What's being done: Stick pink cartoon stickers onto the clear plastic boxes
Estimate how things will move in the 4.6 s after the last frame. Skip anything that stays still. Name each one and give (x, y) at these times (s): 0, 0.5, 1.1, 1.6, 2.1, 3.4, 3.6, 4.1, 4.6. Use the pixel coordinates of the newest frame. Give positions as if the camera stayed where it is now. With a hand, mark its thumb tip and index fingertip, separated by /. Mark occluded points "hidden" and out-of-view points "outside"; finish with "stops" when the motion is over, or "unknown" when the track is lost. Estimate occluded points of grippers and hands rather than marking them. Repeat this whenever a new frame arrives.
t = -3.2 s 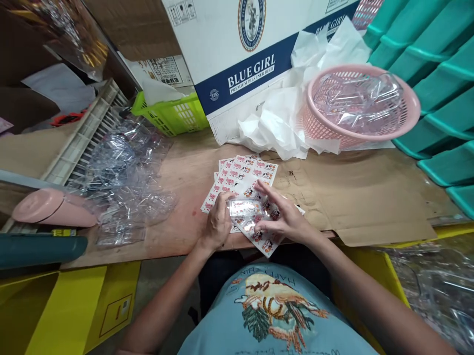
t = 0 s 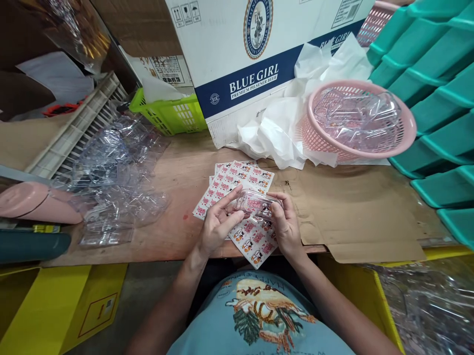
clear plastic box: (257, 205) (257, 206) (254, 204) (254, 204) (258, 201) (366, 203) (377, 206) stops
pink cartoon sticker sheet: (256, 236) (256, 236) (256, 236) (256, 236) (256, 236) (251, 224) (252, 220) (278, 227) (257, 195)
left hand: (245, 212)/(243, 186) (244, 212)/(241, 190) (249, 210)/(238, 187) (240, 206)/(238, 192) (237, 209)/(229, 197) (243, 215)/(236, 199) (243, 211)/(237, 198) (247, 199)/(248, 195) (234, 195)/(237, 194)
right hand: (274, 203)/(268, 197) (264, 215)/(267, 202) (263, 210)/(266, 200) (261, 211)/(265, 200) (265, 210)/(270, 197) (350, 205)/(367, 189) (259, 205)/(266, 198) (274, 197)/(286, 203) (238, 198)/(235, 196)

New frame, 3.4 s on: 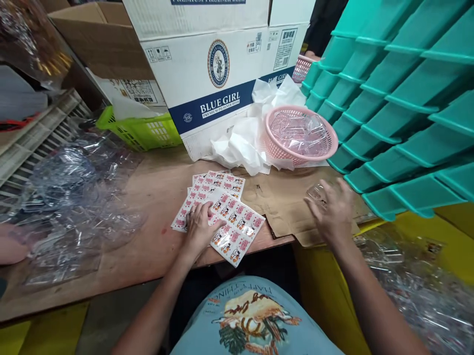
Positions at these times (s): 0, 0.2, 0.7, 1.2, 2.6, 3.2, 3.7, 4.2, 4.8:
pink cartoon sticker sheet: (233, 228) (235, 225) (256, 226) (230, 194) (229, 204) (182, 195) (184, 188) stops
white backing paper scrap: hidden hidden hidden hidden (196, 168) (196, 168) (149, 165) (229, 147) hidden
pink cartoon sticker: hidden hidden hidden hidden hidden (215, 177) (192, 199) (261, 160) (291, 153)
left hand: (224, 218)/(216, 204) (223, 214)/(217, 203) (224, 200)/(225, 197) (213, 198)/(215, 197) (196, 196)/(216, 196) (161, 225)/(149, 206) (152, 144)/(155, 142) (237, 139)/(234, 137) (291, 90)/(284, 98)
right hand: (305, 196)/(314, 182) (237, 206)/(242, 200) (247, 196)/(258, 200) (217, 200)/(214, 199) (222, 209)/(220, 188) (227, 183)/(227, 172) (202, 198)/(202, 198) (274, 172)/(274, 163) (302, 161)/(302, 157)

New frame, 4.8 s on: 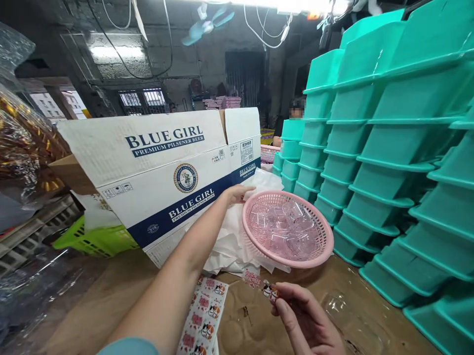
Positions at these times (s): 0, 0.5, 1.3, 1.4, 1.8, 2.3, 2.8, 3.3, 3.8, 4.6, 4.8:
pink cartoon sticker: (260, 285) (249, 299) outside outside (62, 332) (141, 331) outside outside outside outside outside
left hand: (257, 184)/(255, 189) (208, 192)/(204, 192) outside outside outside outside outside outside outside outside outside
right hand: (276, 305)/(277, 290) (260, 326)/(265, 306) outside outside outside/(93, 318) outside/(161, 316) outside outside outside outside outside

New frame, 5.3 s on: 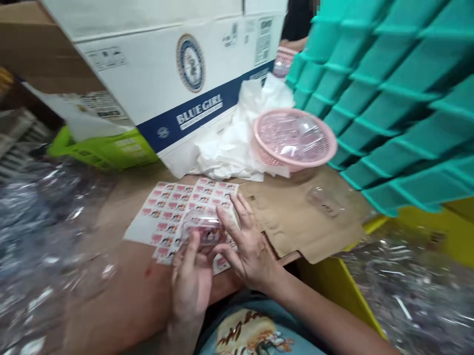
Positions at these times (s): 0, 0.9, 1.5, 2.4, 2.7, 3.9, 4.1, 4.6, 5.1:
clear plastic box: (203, 229) (299, 208) stops
clear plastic box: (93, 276) (93, 276) (93, 276) (93, 276) (93, 276) (93, 276) (93, 276) (181, 232) (199, 226)
pink cartoon sticker sheet: (164, 217) (189, 210) (187, 213) (203, 215) (201, 211) (215, 219) (222, 216) stops
pink cartoon sticker: (205, 235) (291, 208) stops
pink cartoon sticker: hidden hidden hidden hidden hidden (196, 173) (211, 170) (163, 182) (193, 202)
left hand: (206, 231)/(210, 225) (164, 221)/(161, 211) (193, 228)/(196, 218) (190, 229)/(191, 231) (199, 227)/(203, 233) (224, 236)/(207, 212) (136, 261)/(143, 224) (122, 242)/(157, 245) (162, 223)/(185, 218)
right hand: (213, 246)/(213, 207) (181, 204)/(171, 178) (198, 216)/(194, 211) (214, 190)/(214, 194) (195, 227)/(189, 229) (215, 199)/(214, 179) (207, 218)/(217, 178) (156, 265)/(172, 190) (212, 241)/(204, 202)

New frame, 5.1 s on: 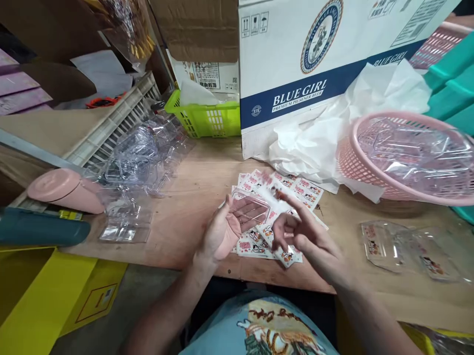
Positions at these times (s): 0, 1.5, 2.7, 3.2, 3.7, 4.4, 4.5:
clear plastic box: (248, 210) (253, 204) (251, 204) (255, 204) (284, 218) (408, 246) (408, 246)
pink cartoon sticker sheet: (285, 215) (285, 215) (285, 215) (285, 215) (285, 215) (276, 222) (278, 236)
pink cartoon sticker: (273, 187) (255, 206) (257, 205) (261, 208) (275, 227) hidden hidden
left hand: (232, 195)/(254, 199) (236, 193)/(258, 197) (237, 192)/(256, 195) (251, 200)/(260, 202) (278, 215)/(281, 214) (270, 252)/(271, 222) (270, 231)/(272, 201)
right hand: (290, 233)/(280, 192) (288, 234)/(269, 211) (289, 230)/(270, 212) (280, 228)/(266, 210) (280, 236)/(296, 197) (290, 213)/(286, 201) (286, 216)/(286, 220)

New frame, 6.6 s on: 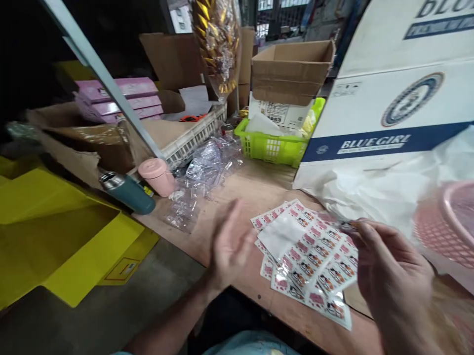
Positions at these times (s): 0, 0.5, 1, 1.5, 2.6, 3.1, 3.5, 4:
clear plastic box: (182, 214) (207, 217) (242, 229) (265, 237) (303, 250) (303, 251) (303, 250) (299, 250)
pink cartoon sticker: (337, 224) (287, 226) (286, 183) (317, 192) (326, 254) (321, 253) stops
left hand: (252, 230)/(237, 199) (237, 224)/(204, 197) (248, 242)/(234, 211) (280, 237)/(281, 234) (320, 260)/(318, 245) (324, 262)/(325, 249) (322, 263)/(325, 248) (312, 245)/(317, 250)
right hand: (359, 229)/(361, 226) (305, 224)/(307, 220) (267, 234)/(289, 200) (280, 248)/(323, 202) outside/(342, 265) (384, 337)/(335, 265) (377, 326)/(332, 264) (358, 314)/(330, 262)

